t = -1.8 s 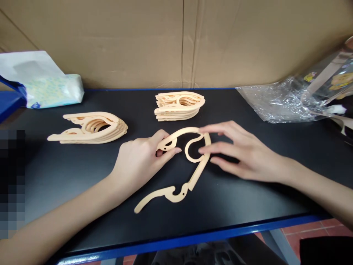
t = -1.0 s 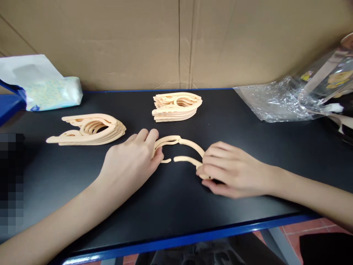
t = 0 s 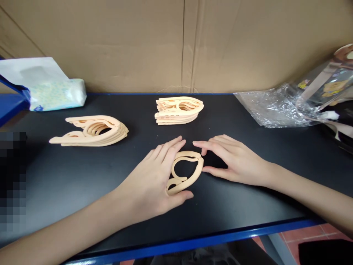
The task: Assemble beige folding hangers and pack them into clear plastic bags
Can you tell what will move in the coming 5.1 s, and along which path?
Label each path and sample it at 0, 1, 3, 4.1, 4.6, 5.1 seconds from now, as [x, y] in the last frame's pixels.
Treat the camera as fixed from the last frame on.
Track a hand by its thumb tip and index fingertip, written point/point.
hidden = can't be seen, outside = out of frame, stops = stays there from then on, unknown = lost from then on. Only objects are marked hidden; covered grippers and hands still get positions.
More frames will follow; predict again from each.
beige folding hanger: [184, 171] [77, 124] [83, 129] stops
clear plastic bag: [272, 107] [272, 107] [212, 195] [200, 173] [200, 171] [191, 179]
clear plastic bag: hidden hidden [278, 180] [269, 111] [274, 104] [274, 104]
left hand: [185, 187]/[187, 145] [66, 126]/[79, 103] unknown
right hand: [203, 170]/[193, 145] [202, 175]/[190, 149] [233, 241]/[210, 206] [267, 102]/[261, 105] [224, 162]/[210, 163] [191, 217]/[163, 167]

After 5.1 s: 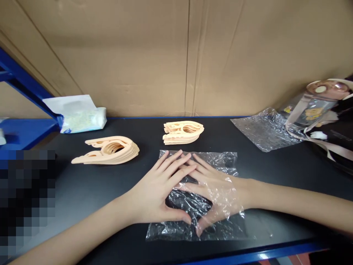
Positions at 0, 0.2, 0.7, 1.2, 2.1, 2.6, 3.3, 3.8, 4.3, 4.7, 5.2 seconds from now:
beige folding hanger: [184, 128] [184, 128] [184, 128] [182, 129] [226, 177] [210, 166] [185, 163] [178, 163] [182, 168] stops
beige folding hanger: hidden hidden hidden hidden [182, 130] [182, 130] [182, 130] [182, 130] [182, 130] [182, 131] [220, 129]
clear plastic bag: [196, 195] [196, 186] [198, 187] [198, 187] [200, 193] [196, 189] [194, 186] [193, 186] [198, 194] stops
left hand: [190, 223]/[196, 166] [189, 202]/[189, 160] [187, 194]/[189, 166] [187, 196]/[190, 169] [187, 201]/[188, 165] [186, 192]/[184, 159] [186, 194]/[184, 157] [185, 195]/[187, 160] [186, 195]/[190, 159] [187, 201]/[189, 164] [187, 204]/[189, 164]
right hand: [197, 235]/[171, 183] [202, 202]/[184, 170] [199, 133]/[194, 122] [181, 140]/[176, 115] [223, 190]/[218, 173] [226, 174]/[220, 160] [211, 171]/[219, 174] [213, 177]/[207, 176] [214, 144]/[209, 137] [181, 144]/[178, 115] [219, 141]/[212, 112]

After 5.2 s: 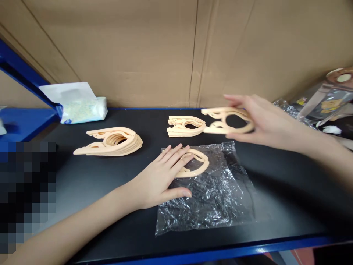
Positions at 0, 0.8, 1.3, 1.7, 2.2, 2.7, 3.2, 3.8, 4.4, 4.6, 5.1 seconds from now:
beige folding hanger: [229, 121] [227, 186] [221, 191] [204, 194] [192, 197] [197, 194] stops
beige folding hanger: [186, 124] [186, 124] [186, 124] [186, 124] [186, 124] [186, 124] [188, 122] [253, 153] [210, 157] [210, 158] [207, 158]
left hand: [193, 197]/[194, 157] [193, 197]/[194, 157] [189, 244]/[205, 169] unknown
right hand: [227, 133]/[221, 101] [235, 201]/[220, 170] [241, 201]/[227, 176] [233, 195]/[224, 178] [244, 196]/[218, 182] [192, 135]/[189, 111] [191, 131]/[188, 108] [255, 165]/[247, 138] [218, 172]/[212, 138] [223, 175]/[215, 140] [231, 159]/[226, 139]

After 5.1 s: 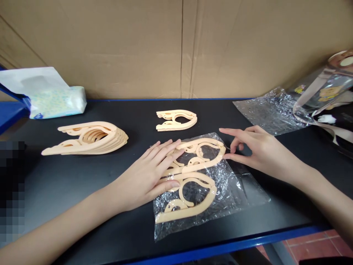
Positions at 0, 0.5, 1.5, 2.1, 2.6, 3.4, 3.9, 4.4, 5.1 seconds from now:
beige folding hanger: [200, 154] [183, 158] [179, 158] stops
beige folding hanger: [176, 119] [176, 119] [176, 119] [176, 119] [176, 121] [243, 175] [213, 188] [194, 192] [184, 194]
clear plastic bag: [200, 184] [197, 183] [193, 182] stops
left hand: [178, 183]/[185, 152] [177, 182]/[186, 152] [172, 177]/[185, 155] [178, 190]/[189, 153] [186, 209]/[193, 160] [181, 241]/[196, 172] [186, 235]/[196, 170] [187, 225]/[195, 170] [185, 223]/[197, 170]
right hand: [225, 154]/[219, 133] [219, 171]/[205, 153] [222, 176]/[202, 154] [231, 131]/[217, 123] [178, 131]/[172, 91] [248, 186]/[243, 143] [232, 196]/[218, 154] [222, 198]/[207, 167] [214, 191]/[195, 159]

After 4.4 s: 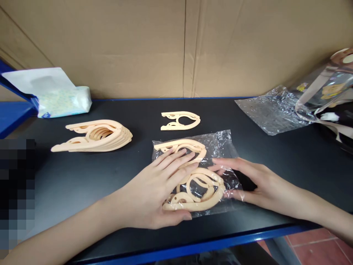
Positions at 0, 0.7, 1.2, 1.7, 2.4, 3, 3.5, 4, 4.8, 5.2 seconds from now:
beige folding hanger: [181, 155] [181, 155] [181, 155] [181, 155] [181, 155] [181, 155] [181, 155] [181, 155] [191, 138] [199, 142]
beige folding hanger: [187, 191] [187, 191] [187, 191] [187, 191] [187, 191] [187, 191] [187, 191] [187, 191] [167, 167] [172, 166]
beige folding hanger: [182, 152] [182, 152] [182, 152] [182, 152] [182, 152] [182, 152] [182, 152] [182, 152] [192, 136] [200, 140]
beige folding hanger: [197, 187] [188, 189] [187, 186] [187, 186] [187, 186] [187, 186] [187, 186] [187, 186] [168, 165] [173, 163]
beige folding hanger: [180, 121] [180, 121] [180, 121] [221, 113] [236, 165] [207, 167] [193, 170] [185, 164] [181, 148] [187, 152]
clear plastic bag: [197, 177] [197, 177] [199, 176] [199, 176] [198, 175] [195, 173] [195, 171] [195, 171] [187, 168] [183, 159]
left hand: [191, 219]/[198, 166] [189, 216]/[200, 166] [191, 219]/[199, 166] [190, 219]/[199, 166] [190, 216]/[199, 165] [188, 210]/[198, 164] [187, 204]/[198, 163] [188, 205]/[198, 163] [196, 218]/[203, 187] [182, 196]/[184, 203]
right hand: [225, 193]/[210, 162] [218, 186]/[199, 155] [184, 135]/[177, 106] [220, 127]/[214, 88] [239, 182]/[225, 143] [221, 188]/[203, 144] [212, 186]/[204, 150] [215, 167]/[205, 147] [229, 157]/[223, 157] [216, 157]/[216, 158]

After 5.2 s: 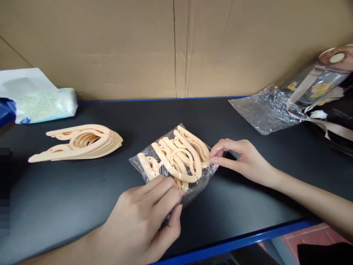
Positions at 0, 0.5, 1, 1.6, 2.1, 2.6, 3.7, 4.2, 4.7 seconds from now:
beige folding hanger: [191, 147] [200, 142] [204, 138] [203, 138] [192, 123] [183, 102] stops
beige folding hanger: [164, 173] [172, 162] [182, 160] [181, 160] [180, 142] [181, 118] stops
beige folding hanger: [192, 145] [200, 139] [204, 136] [203, 136] [193, 120] [185, 100] stops
beige folding hanger: [165, 170] [173, 160] [183, 158] [182, 158] [180, 140] [182, 116] stops
beige folding hanger: [179, 158] [188, 151] [195, 147] [193, 146] [188, 127] [183, 106] stops
clear plastic bag: [175, 165] [184, 158] [191, 155] [190, 155] [187, 134] [185, 108] [192, 111] stops
clear plastic bag: [264, 110] [264, 110] [264, 110] [264, 110] [264, 110] [252, 158] [186, 183] [191, 189] [190, 188]
left hand: [175, 205]/[177, 212] [164, 180]/[164, 189] [163, 182]/[193, 171] [172, 185]/[188, 170] [176, 156]/[189, 145] [184, 126]/[193, 113] [180, 195]/[185, 156] [187, 216]/[192, 160] unknown
right hand: [210, 161]/[210, 161] [211, 147]/[211, 151] [218, 137]/[220, 135] [219, 141]/[213, 139] [232, 129]/[232, 110] [256, 142]/[244, 130] [213, 181]/[199, 163] [213, 182]/[208, 172] [211, 180]/[197, 166]

